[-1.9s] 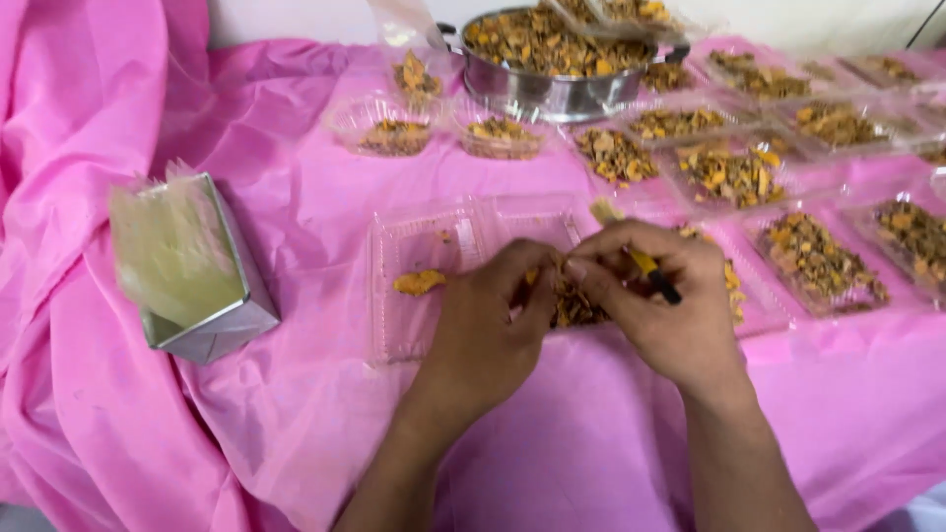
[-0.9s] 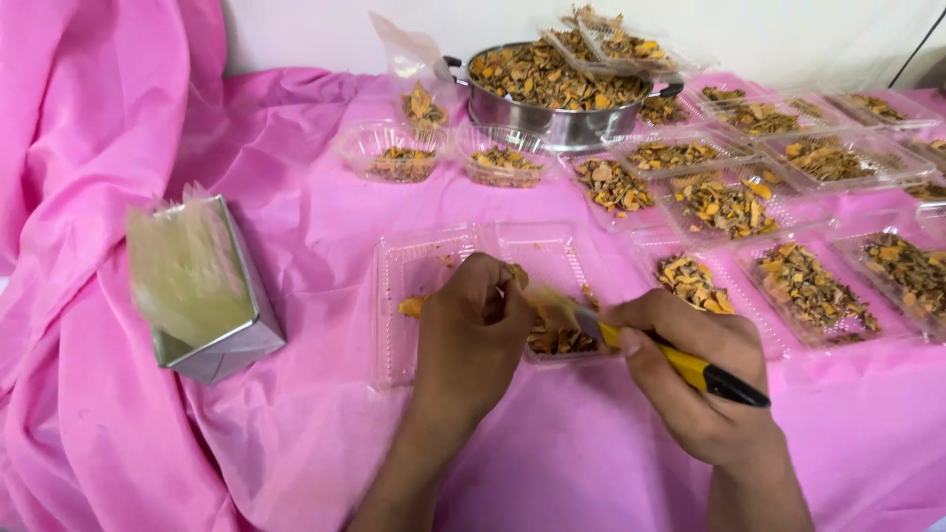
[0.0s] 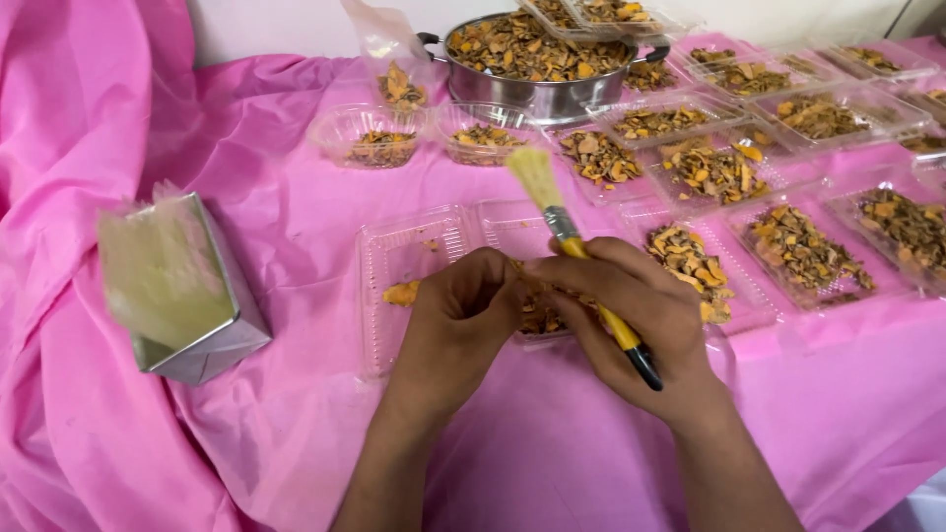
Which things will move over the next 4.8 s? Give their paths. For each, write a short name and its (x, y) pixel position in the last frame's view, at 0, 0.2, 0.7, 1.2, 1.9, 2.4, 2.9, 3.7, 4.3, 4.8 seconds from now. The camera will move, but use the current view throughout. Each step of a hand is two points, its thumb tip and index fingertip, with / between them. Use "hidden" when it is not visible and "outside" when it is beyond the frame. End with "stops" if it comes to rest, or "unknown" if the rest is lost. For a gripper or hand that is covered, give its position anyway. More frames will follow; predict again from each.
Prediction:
yellow-handled paintbrush: (582, 266) (584, 270) (599, 269) (625, 328) (608, 265) (559, 268) (584, 255) (612, 271) (619, 334) (667, 286)
small brown dried slice: (520, 269) (529, 273) (550, 291) (493, 269) hidden hidden hidden (415, 273) stops
elongated yellowish dried slice: hidden hidden hidden hidden hidden hidden (534, 294) (529, 284) (526, 279) (524, 274)
left hand: (523, 280)/(501, 313) (521, 282)/(511, 316) (542, 312)/(545, 326) (493, 293)/(470, 311) (394, 278)/(404, 280) (405, 265)/(417, 276) (458, 272)/(467, 282) (527, 301)/(516, 320) (503, 282)/(483, 313) (522, 290)/(511, 315)
right hand: (553, 291)/(534, 266) (555, 291)/(542, 274) (563, 286)/(557, 286) (618, 348)/(581, 307) (582, 282)/(534, 268) (547, 317)/(537, 323) (541, 295)/(550, 306) (602, 273)/(570, 239) (628, 332)/(588, 313) (662, 283)/(628, 245)

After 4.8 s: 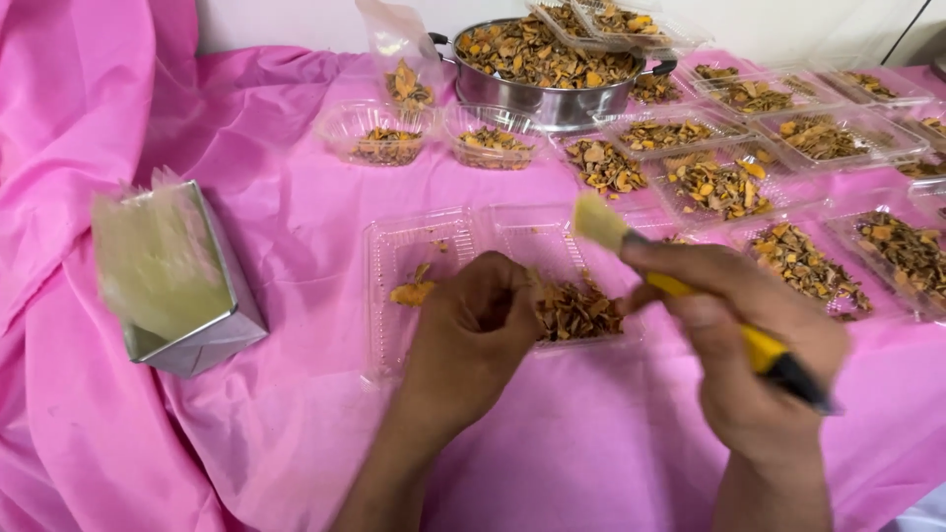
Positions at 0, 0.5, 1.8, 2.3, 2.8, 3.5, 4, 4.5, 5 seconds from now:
yellow-handled paintbrush: (687, 296) (655, 288) (661, 362) (692, 255) (672, 284) (688, 262) (651, 276) (698, 273) (682, 340)
elongated yellowish dried slice: (535, 278) (568, 283) (509, 273) (445, 284) stops
orange dried slice: hidden hidden hidden (623, 305) (622, 304) (624, 282) (570, 288) (544, 282) (535, 274)
left hand: (533, 294)/(521, 318) (540, 287)/(534, 313) (512, 288)/(499, 312) (436, 285)/(432, 280) (432, 286)/(445, 287) (439, 263)/(448, 285) (555, 309)/(562, 314) (532, 312)/(512, 321) (524, 299)/(517, 312)
right hand: (684, 292)/(648, 252) (588, 296)/(610, 294) (644, 365)/(617, 334) (664, 294)/(625, 278) (630, 320)/(617, 305) (635, 275)/(629, 274) (578, 281)/(596, 270) (700, 264)/(649, 230) (684, 312)/(646, 291)

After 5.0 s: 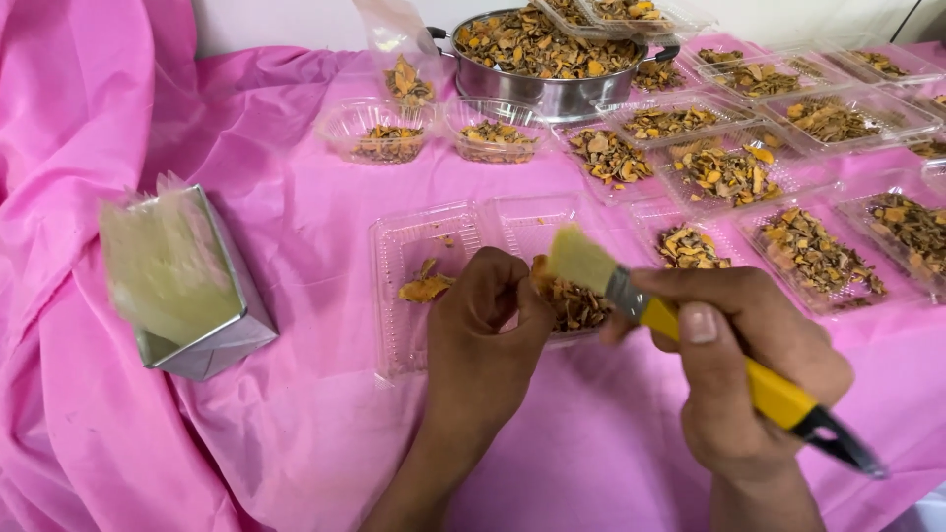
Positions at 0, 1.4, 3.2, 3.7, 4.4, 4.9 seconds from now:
yellow-handled paintbrush: (692, 332) (625, 291) outside outside (690, 436) (620, 278)
orange dried slice: (541, 269) (561, 295) hidden hidden (390, 276) (390, 276)
left hand: (530, 294)/(523, 308) (543, 298)/(546, 314) (399, 262)/(414, 266) (407, 274)/(428, 270) (513, 293)/(530, 301) (528, 277)/(537, 286)
right hand: (694, 304)/(653, 283) (581, 307)/(573, 303) outside unknown

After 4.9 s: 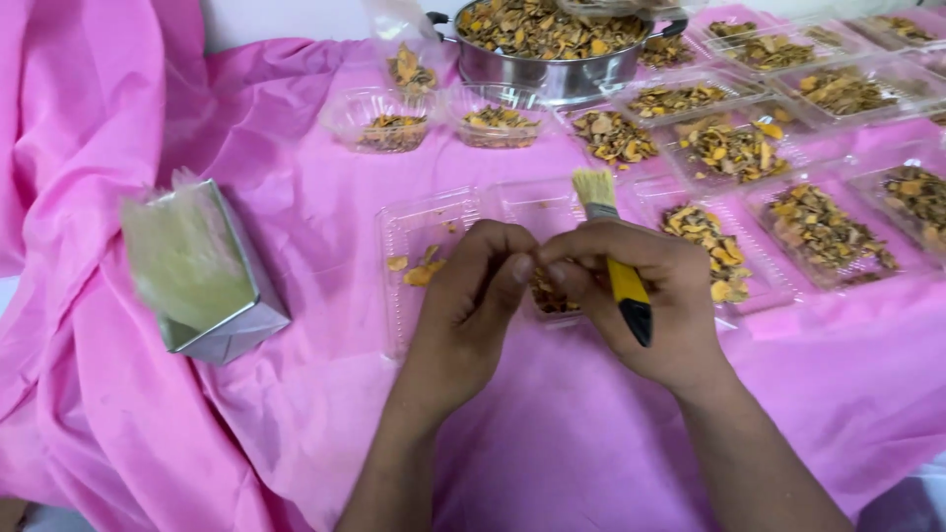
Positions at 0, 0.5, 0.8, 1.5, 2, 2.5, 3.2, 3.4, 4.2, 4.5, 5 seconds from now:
yellow-handled paintbrush: (616, 257) (710, 231) (666, 259) (654, 269) (772, 308) (671, 237) (569, 225) (637, 209) (639, 246) (729, 249) (651, 288)
tiny dried slice fragment: (535, 259) (618, 234) (595, 240) (544, 252) (567, 258) hidden hidden hidden hidden hidden hidden
round orange dried slice: hidden hidden hidden hidden hidden hidden hidden (579, 237) (576, 252) (561, 243) (540, 230)
left hand: (526, 258)/(537, 266) (608, 236)/(610, 245) (582, 239)/(587, 258) (538, 251)/(534, 270) (552, 259)/(547, 277) (413, 252)/(418, 267) (449, 249)/(455, 258) (520, 257)/(526, 273) (562, 266)/(559, 282) (549, 261)/(545, 278) (533, 247)/(535, 264)
right hand: (555, 266)/(543, 258) (646, 245)/(633, 217) (625, 272)/(589, 223) (655, 266)/(615, 210) (715, 290)/(704, 276) (638, 232)/(611, 224) (581, 263)/(543, 256) (589, 239)/(580, 230) (596, 237)/(594, 245) (736, 251)/(692, 219) (614, 273)/(617, 255)

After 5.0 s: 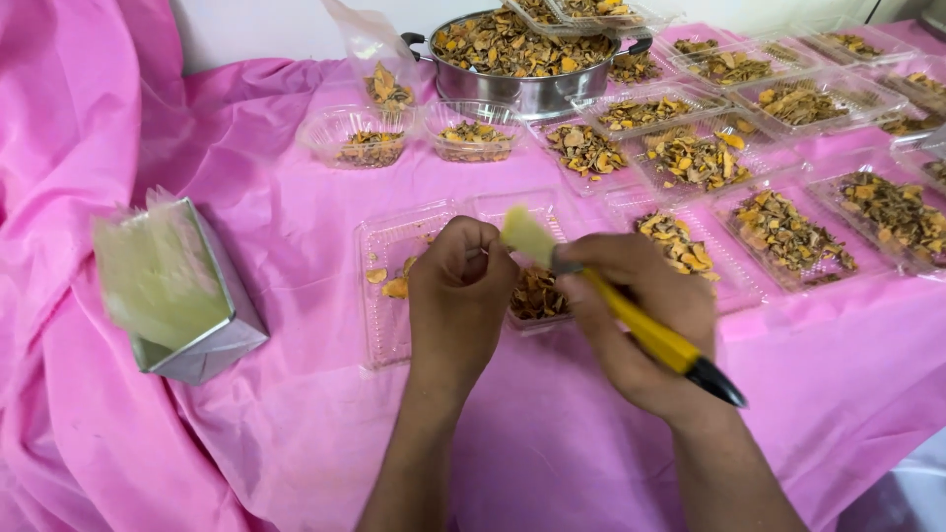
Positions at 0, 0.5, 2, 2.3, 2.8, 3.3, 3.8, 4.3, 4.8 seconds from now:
yellow-handled paintbrush: (609, 296) (620, 325) (573, 270) (605, 264) (692, 272) (667, 286) (639, 259) (658, 242) (636, 266)
round orange dried slice: (507, 244) (502, 237) (524, 258) (550, 265) (531, 249) (529, 250) (458, 273) (396, 294) (396, 294)
long thin tan dried slice: hidden hidden hidden hidden hidden hidden (583, 283) (582, 244) (553, 281)
left hand: (501, 261)/(503, 277) (491, 254)/(501, 264) (510, 269)/(519, 281) (531, 273)/(545, 264) (527, 265)/(522, 294) (512, 268)/(518, 283) (441, 267)/(446, 286) (509, 271)/(511, 294) (530, 271)/(537, 299)
right hand: (574, 283)/(576, 265) (572, 296)/(560, 284) (537, 263)/(519, 250) (565, 254)/(552, 255) (659, 266)/(677, 217) (640, 293)/(604, 284) (589, 293)/(587, 293) (603, 243)/(594, 245) (573, 270)/(566, 258)

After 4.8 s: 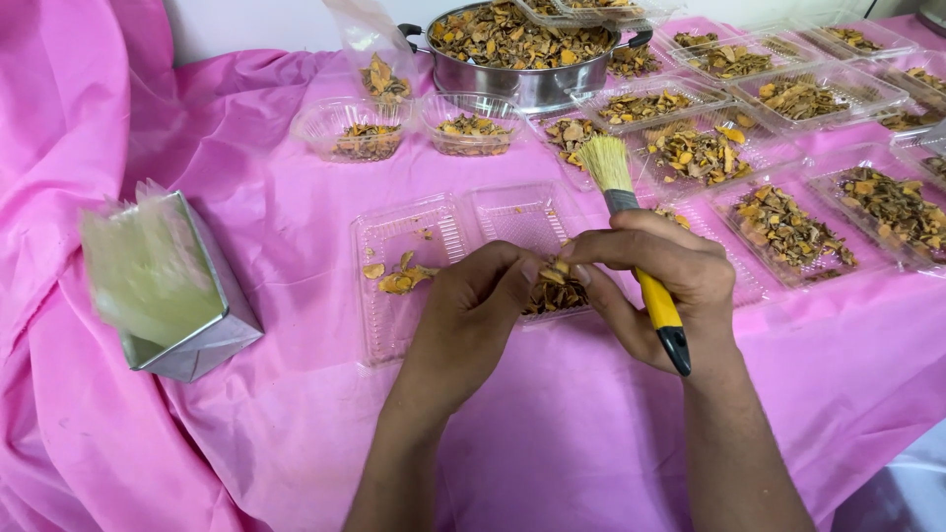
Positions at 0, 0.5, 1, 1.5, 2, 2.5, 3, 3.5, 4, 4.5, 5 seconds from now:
yellow-handled paintbrush: (640, 257) (652, 263) (625, 293) (666, 297) (629, 309) (646, 301) (654, 303) (640, 288) (580, 267) (625, 266) (622, 267)
long thin tan dried slice: (554, 272) (536, 258) (524, 244) (510, 235) (515, 226) (514, 233) (509, 241) (505, 232) (521, 255) (562, 283) (564, 284)
left hand: (531, 262)/(537, 290) (525, 266)/(514, 296) (512, 263)/(485, 296) (496, 259)/(466, 295) (497, 253)/(476, 295) (500, 258)/(485, 292) (501, 257)/(474, 296) (497, 257)/(475, 296) (522, 274)/(518, 303) (523, 278)/(529, 295) (541, 303)/(546, 316)
right hand: (575, 261)/(568, 248) (607, 261)/(583, 247) (602, 285)/(585, 265) (621, 292)/(612, 260) (599, 311)/(584, 277) (606, 300)/(590, 274) (626, 308)/(609, 265) (605, 282)/(581, 263) (546, 272)/(542, 250) (589, 281)/(587, 276) (581, 271)/(581, 276)

